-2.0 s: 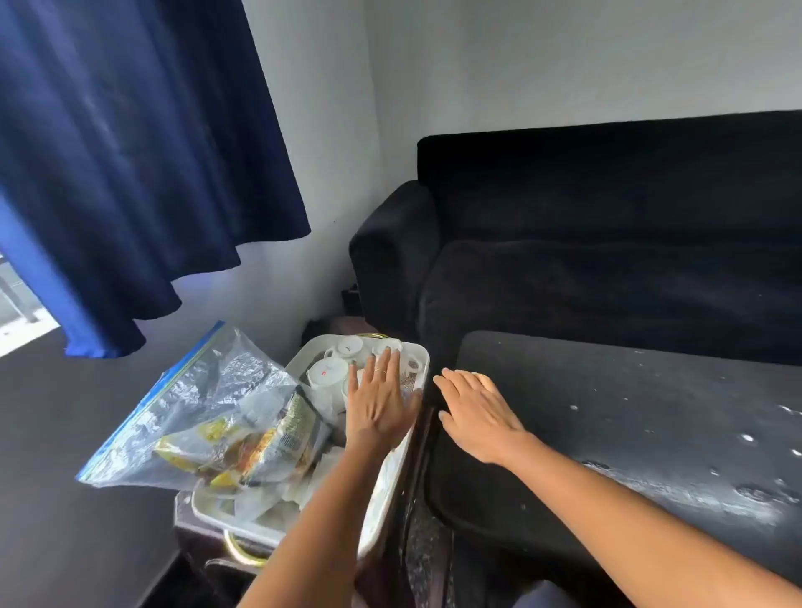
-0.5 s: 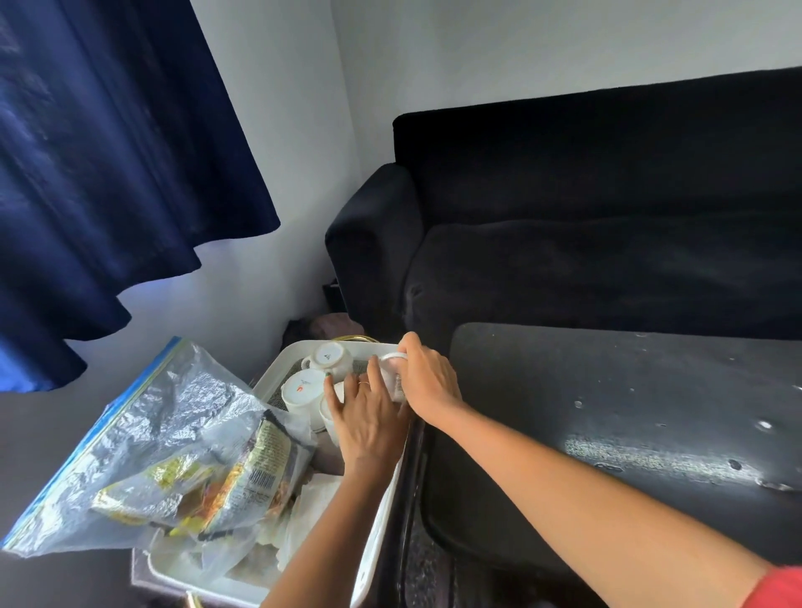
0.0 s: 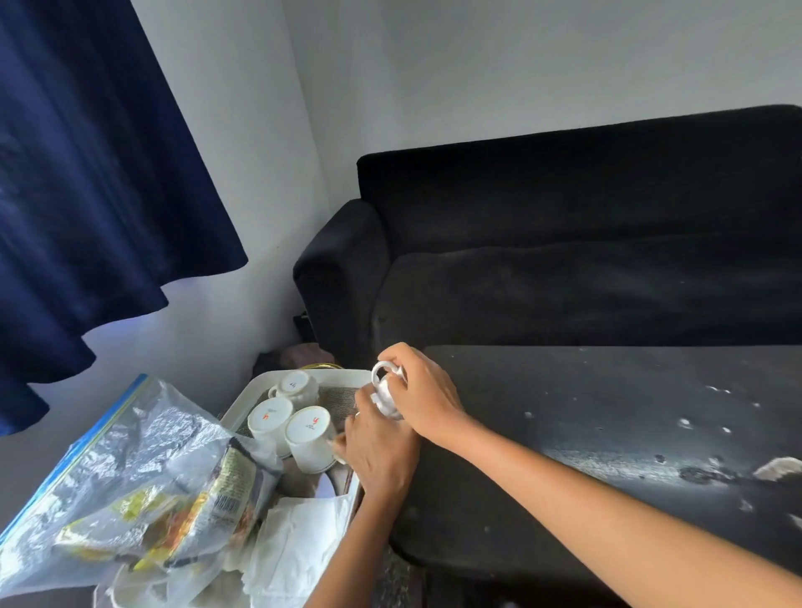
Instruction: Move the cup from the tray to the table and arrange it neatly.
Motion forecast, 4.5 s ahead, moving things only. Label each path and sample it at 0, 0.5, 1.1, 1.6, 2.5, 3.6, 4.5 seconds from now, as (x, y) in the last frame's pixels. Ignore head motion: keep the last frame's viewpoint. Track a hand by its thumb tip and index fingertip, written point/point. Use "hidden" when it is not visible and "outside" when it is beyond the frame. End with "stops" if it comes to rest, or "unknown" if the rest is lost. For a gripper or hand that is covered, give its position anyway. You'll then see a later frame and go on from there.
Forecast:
small patterned teacup: (388, 391) (476, 422) (537, 470) (542, 448) stops
left hand: (402, 399)/(376, 388) (474, 427)/(500, 433) (546, 484)/(533, 472) (552, 483)/(510, 447) (549, 546)/(514, 501) (361, 471)/(312, 424) (386, 525)/(340, 467)
right hand: (394, 369)/(382, 359) (476, 437)/(488, 411) (522, 500)/(537, 474) (529, 474)/(546, 447) (542, 535)/(553, 492) (322, 400)/(323, 385) (316, 404)/(306, 373)

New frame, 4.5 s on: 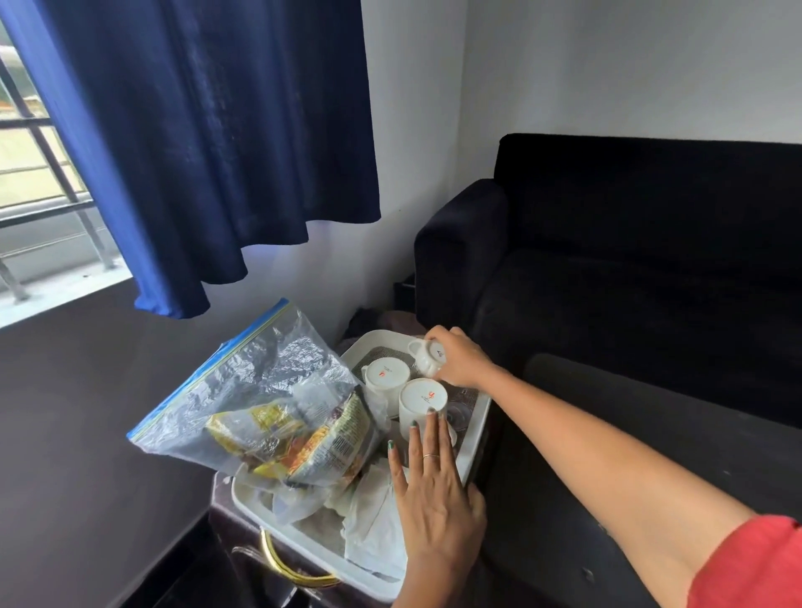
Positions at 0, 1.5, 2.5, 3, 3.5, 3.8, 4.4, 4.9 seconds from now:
small patterned teacup: (430, 356) (640, 498) outside (750, 549) stops
left hand: (488, 529)/(448, 449) (679, 526)/(617, 479) outside/(658, 563) outside/(649, 513) outside/(645, 524) outside/(656, 562) (595, 546)/(543, 459) (493, 478)/(451, 422)
right hand: (430, 376)/(426, 342) (610, 539)/(669, 459) outside/(780, 575) (722, 575)/(766, 522) (722, 585)/outside outside (600, 553)/(607, 512) (486, 459)/(489, 438)

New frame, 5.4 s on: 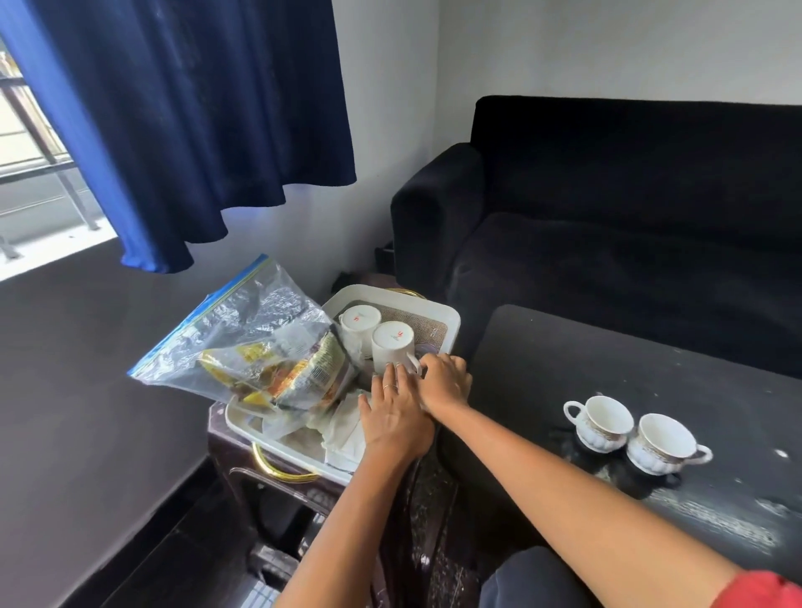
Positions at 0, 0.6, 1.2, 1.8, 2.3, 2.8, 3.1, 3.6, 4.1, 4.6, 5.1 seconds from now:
plain white mug: (393, 346) (406, 358) (426, 356) (464, 359) (557, 414) (599, 467) (604, 461) stops
left hand: (421, 405)/(396, 357) (434, 389)/(379, 339) (452, 366)/(406, 329) (451, 351)/(461, 353) (558, 417)/(554, 408) (593, 484)/(570, 450) (582, 487)/(550, 458) (576, 490)/(545, 456) (519, 416)/(507, 381) (415, 370)/(392, 340) (427, 393)/(397, 356)
right hand: (413, 365)/(418, 367) (433, 344)/(430, 354) (446, 326)/(443, 336) (442, 397)/(480, 362) (525, 432)/(564, 408) (560, 479)/(598, 454) (571, 477)/(612, 446) (576, 492)/(624, 471) (528, 449)/(526, 426) (416, 347)/(410, 335) (366, 340)/(338, 303)

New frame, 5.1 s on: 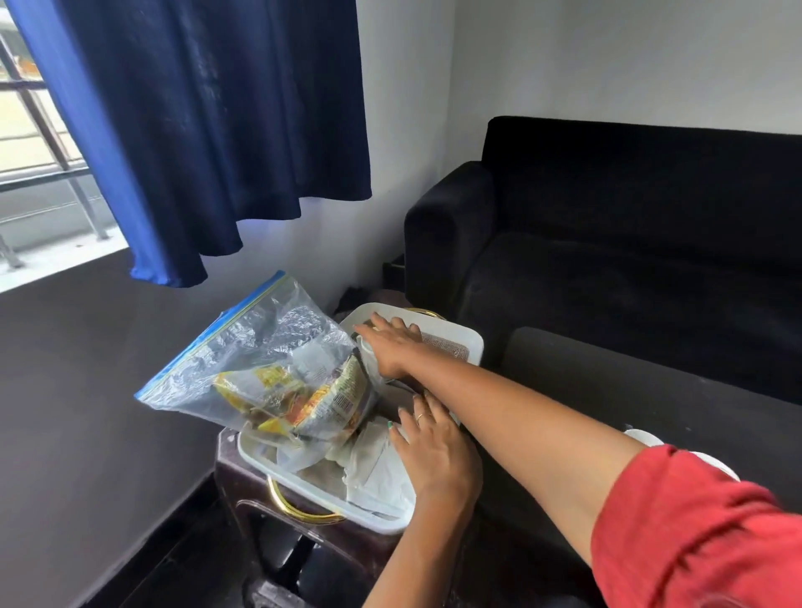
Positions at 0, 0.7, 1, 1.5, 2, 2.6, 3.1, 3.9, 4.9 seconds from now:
small patterned teacup: (643, 438) (643, 438) (643, 438) (643, 438) (643, 438) (643, 438) (643, 438) (643, 438) (654, 453)
plain white mug: (370, 355) (419, 366) (465, 376) (505, 408) (591, 452) (728, 528) (723, 543) (693, 538) (693, 538)
left hand: (457, 425)/(424, 384) (455, 418)/(424, 395) (445, 387)/(464, 398) (522, 415)/(502, 394) (619, 498)/(586, 419) (742, 591)/(754, 528) (735, 599)/(753, 559) (699, 596)/(698, 579) (622, 447)/(639, 471)
right hand: (388, 364)/(358, 324) (417, 389)/(422, 342) (450, 395)/(480, 356) (494, 441)/(536, 407) (586, 472)/(611, 430) (678, 529)/(753, 517) (687, 549)/(754, 532) (679, 553)/(735, 529) (656, 462)/(656, 438)

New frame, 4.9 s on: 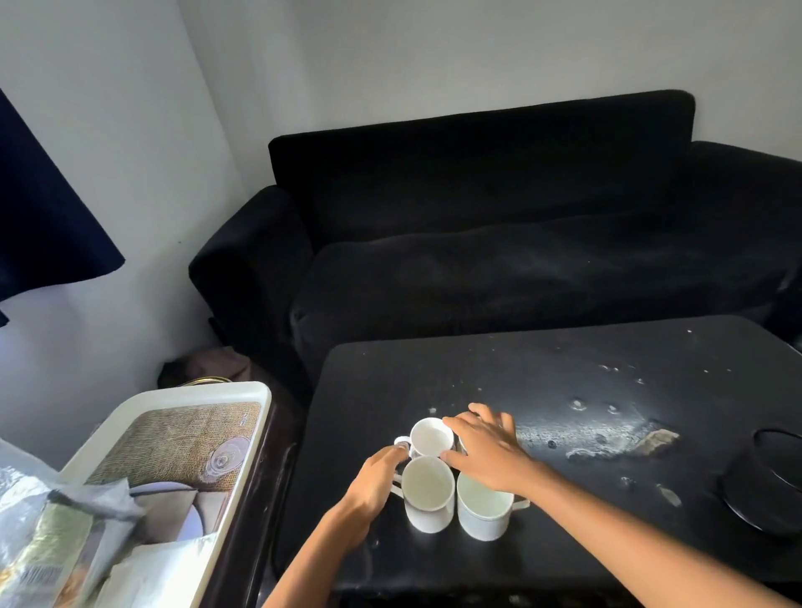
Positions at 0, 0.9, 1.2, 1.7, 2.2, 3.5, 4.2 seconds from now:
small patterned teacup: (431, 439) (425, 399) (426, 379) (427, 361) stops
small patterned teacup: (480, 442) (480, 442) (480, 442) (480, 442) (480, 442) (479, 407) (469, 365)
left hand: (404, 446)/(423, 463) (414, 406)/(429, 399) (427, 400)/(430, 371) (429, 384)/(423, 357) (429, 408)/(432, 401) (463, 422)/(478, 410) (455, 409)/(421, 377)
right hand: (439, 444)/(442, 417) (435, 406)/(433, 382) (434, 385)/(434, 360) (433, 366)/(436, 341) (469, 380)/(464, 383) (473, 435)/(505, 401) (459, 381)/(491, 369)

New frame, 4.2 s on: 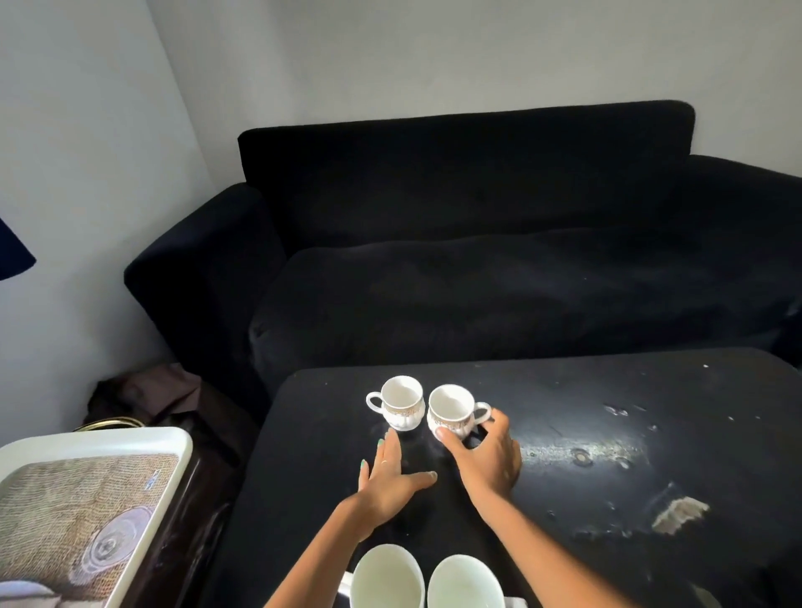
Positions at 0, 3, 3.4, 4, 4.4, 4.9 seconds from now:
plain white mug: (387, 579) hidden (398, 453) (400, 437) stops

